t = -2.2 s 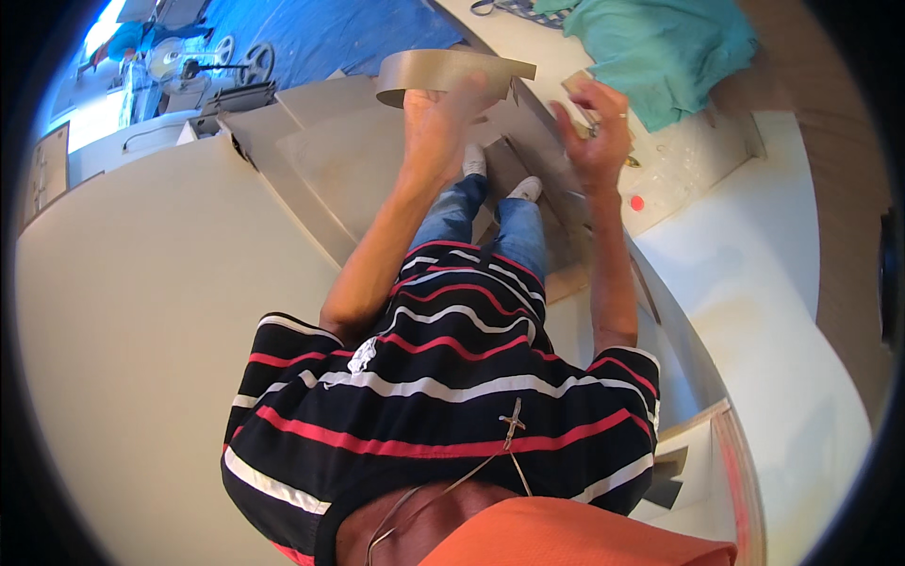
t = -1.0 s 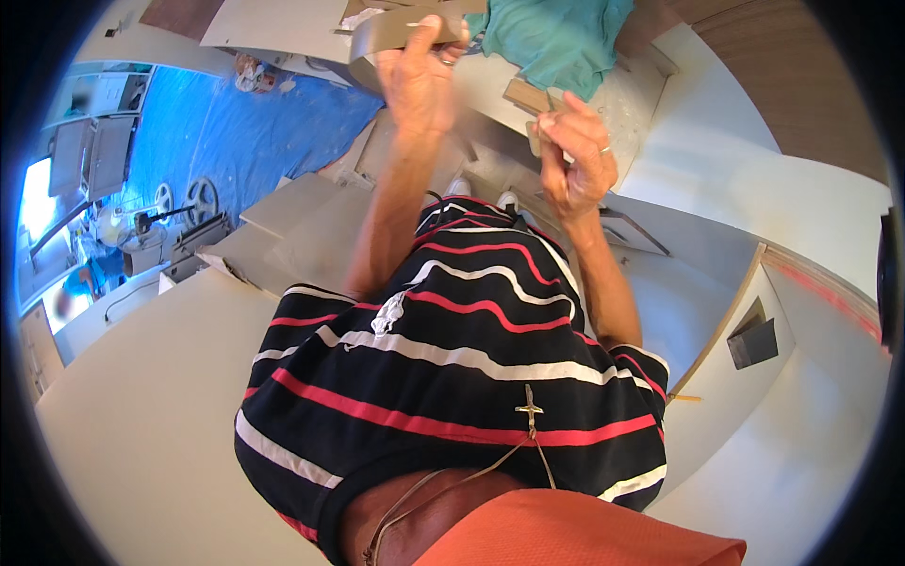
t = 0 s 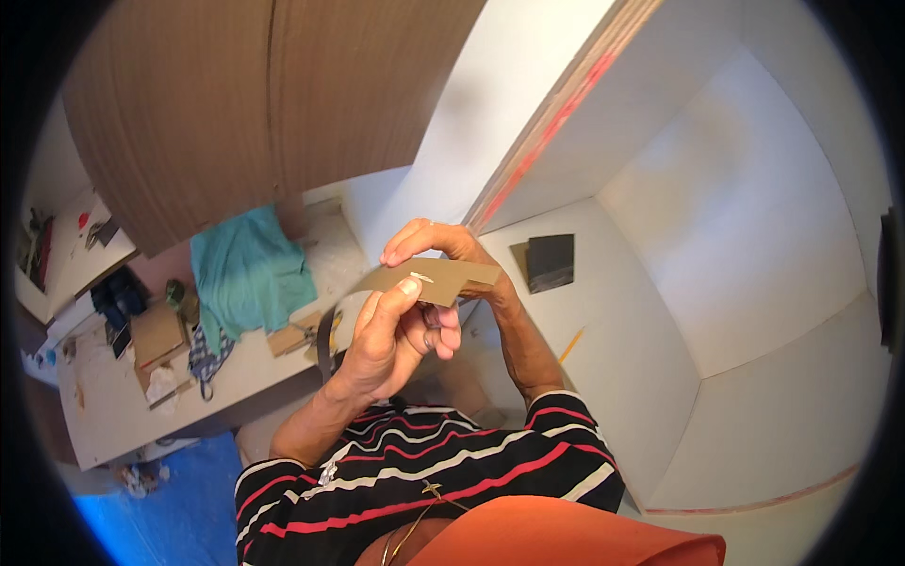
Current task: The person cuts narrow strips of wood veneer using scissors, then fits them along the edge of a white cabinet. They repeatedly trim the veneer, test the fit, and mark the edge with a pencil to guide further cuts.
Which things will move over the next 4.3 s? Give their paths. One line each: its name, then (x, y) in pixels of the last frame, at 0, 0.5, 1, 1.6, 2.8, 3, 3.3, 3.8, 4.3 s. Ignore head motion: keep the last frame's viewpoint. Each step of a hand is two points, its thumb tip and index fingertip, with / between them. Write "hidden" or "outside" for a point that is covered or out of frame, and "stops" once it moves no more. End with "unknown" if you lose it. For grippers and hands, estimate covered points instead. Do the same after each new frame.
long wood veneer strip: (346, 294) (542, 133) (564, 129) (580, 111) (580, 123) stops
left hand: (404, 280)/(448, 296) (537, 176)/(532, 135) (575, 154)/(579, 104) (560, 142)/(575, 101) (570, 162)/(577, 126) (572, 162)/(583, 133) (574, 163)/(585, 138) stops
right hand: (411, 291)/(397, 262) (659, 11)/(657, 29) outside outside outside stops

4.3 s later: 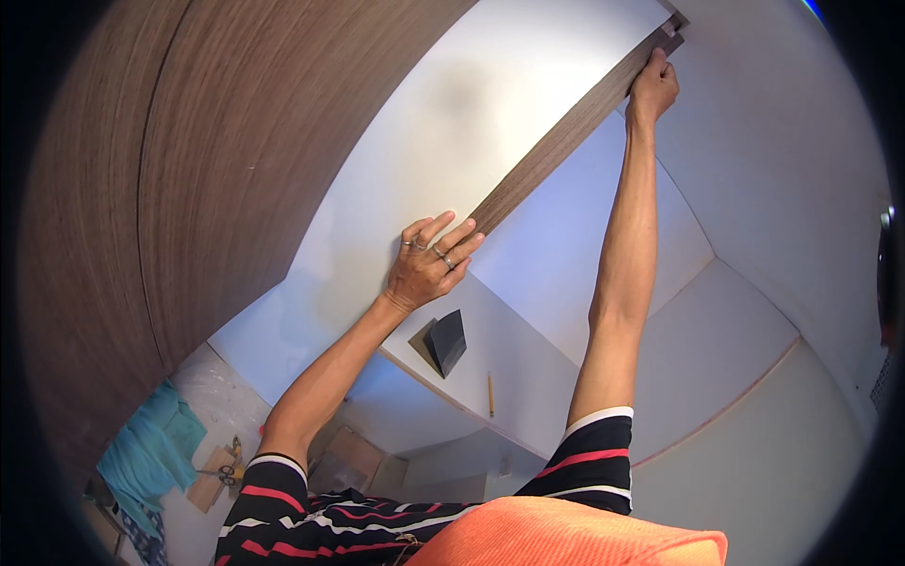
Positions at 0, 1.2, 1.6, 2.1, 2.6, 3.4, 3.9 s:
long wood veneer strip: (479, 226) hidden (398, 400) (348, 427) (504, 468) (457, 408) (457, 373)

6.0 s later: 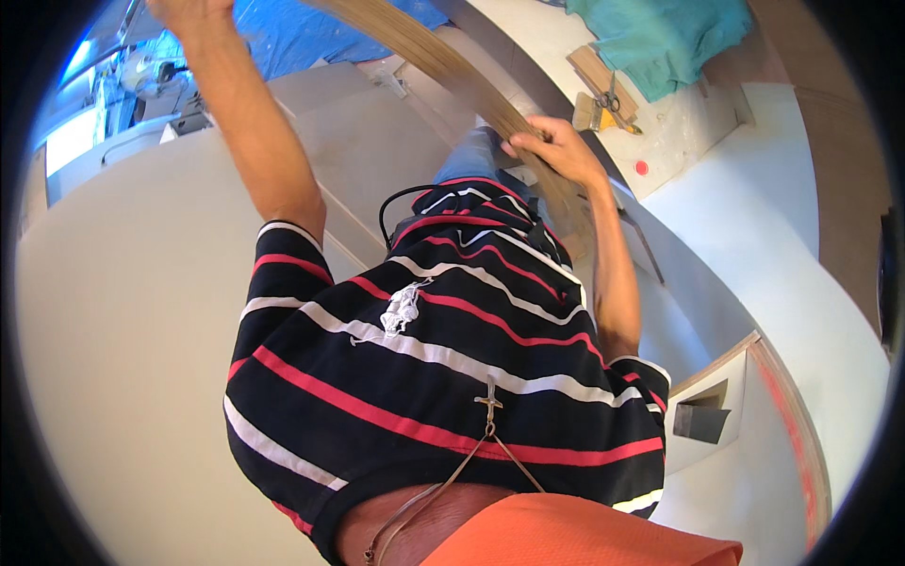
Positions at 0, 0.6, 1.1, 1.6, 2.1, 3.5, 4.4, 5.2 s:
long wood veneer strip: (460, 78) (469, 42) (532, 69) (490, 55) (506, 36) (545, 52) (507, 59) (468, 74)
black-handled scissors: (608, 99) (608, 99) (608, 99) (612, 109) (607, 91) (602, 88) (573, 95) (537, 92)
right hand: (509, 139)/(504, 135) (528, 68)/(530, 77) (573, 64)/(558, 70) (601, 112)/(619, 117) (599, 100)/(599, 105) (586, 102)/(594, 105) (552, 116)/(572, 122) (520, 111)/(532, 116)

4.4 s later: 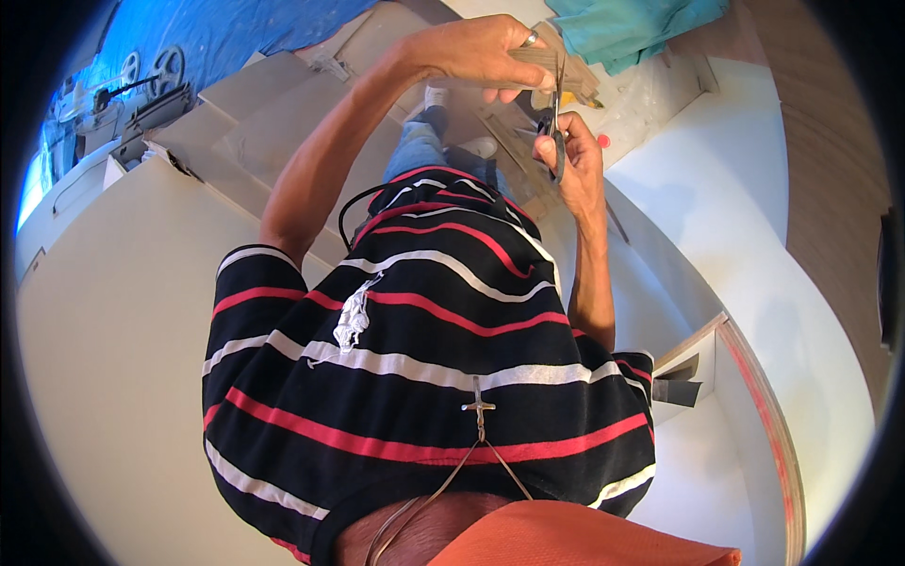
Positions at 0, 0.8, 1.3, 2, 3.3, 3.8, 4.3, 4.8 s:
long wood veneer strip: (481, 82) (437, 100) (425, 104) (430, 96) (477, 81) (514, 61) (767, 281) (786, 494)
black-handled scissors: (554, 120) (514, 114) (503, 111) (520, 104) (580, 93) (570, 81) stops
left hand: (553, 89)/(539, 87) (502, 84)/(489, 89) (492, 89)/(474, 96) (493, 82)/(485, 91) (495, 56)/(498, 71) (540, 40)/(539, 44) (783, 302)/(782, 291) unknown
right hand: (529, 139)/(549, 142) (493, 132)/(505, 133) (484, 131)/(494, 131) (502, 121)/(514, 122) (567, 97)/(587, 106) (566, 80)/(572, 85) (795, 330)/(801, 308) unknown

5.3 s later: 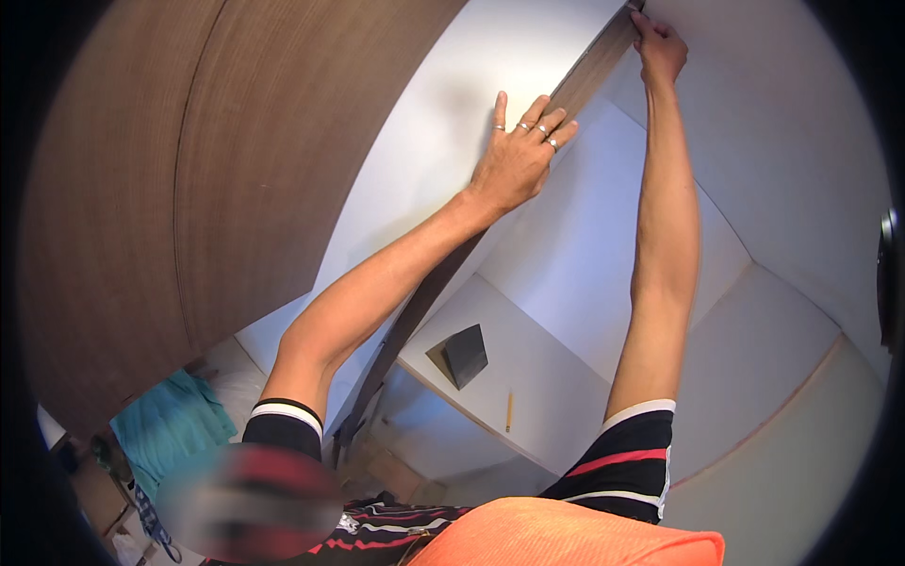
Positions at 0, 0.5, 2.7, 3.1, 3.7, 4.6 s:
long wood veneer strip: (450, 269) (458, 264) hidden (443, 274) (478, 232) (479, 236)
yellow pencil: (509, 412) (509, 412) (509, 412) (509, 412) (505, 415) (685, 152)
left hand: (540, 153)/(570, 124) (558, 150)/(574, 118) unknown
right hand: (635, 13)/(643, 25) (645, 14)/(656, 28) (646, 308)/(643, 295) (528, 406)/(523, 401) (517, 408)/(513, 406) (664, 138)/(657, 145)

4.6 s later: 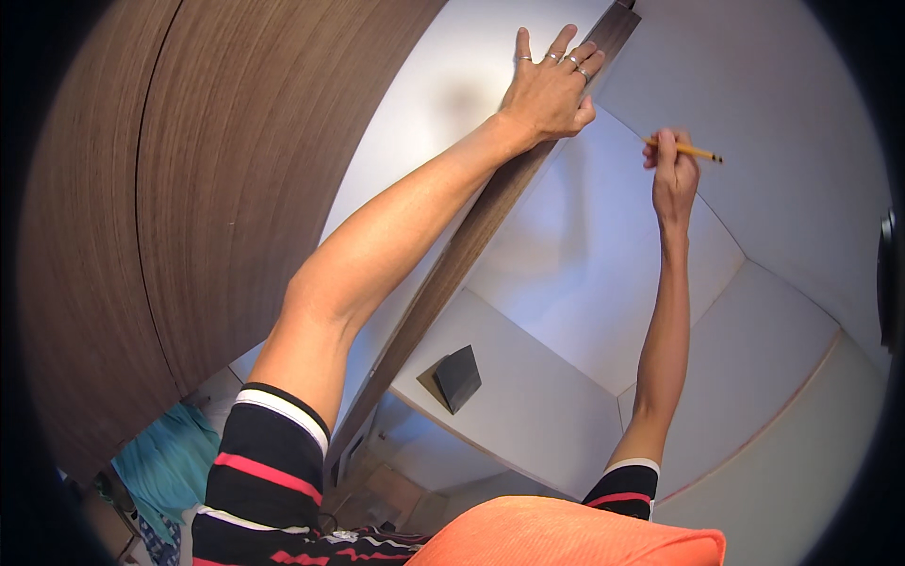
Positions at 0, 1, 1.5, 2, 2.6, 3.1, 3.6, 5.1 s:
yellow pencil: (684, 149) (686, 41) (675, 34) stops
right hand: (660, 133)/(651, 141) (663, 23)/(661, 18) (653, 19)/(651, 15) stops

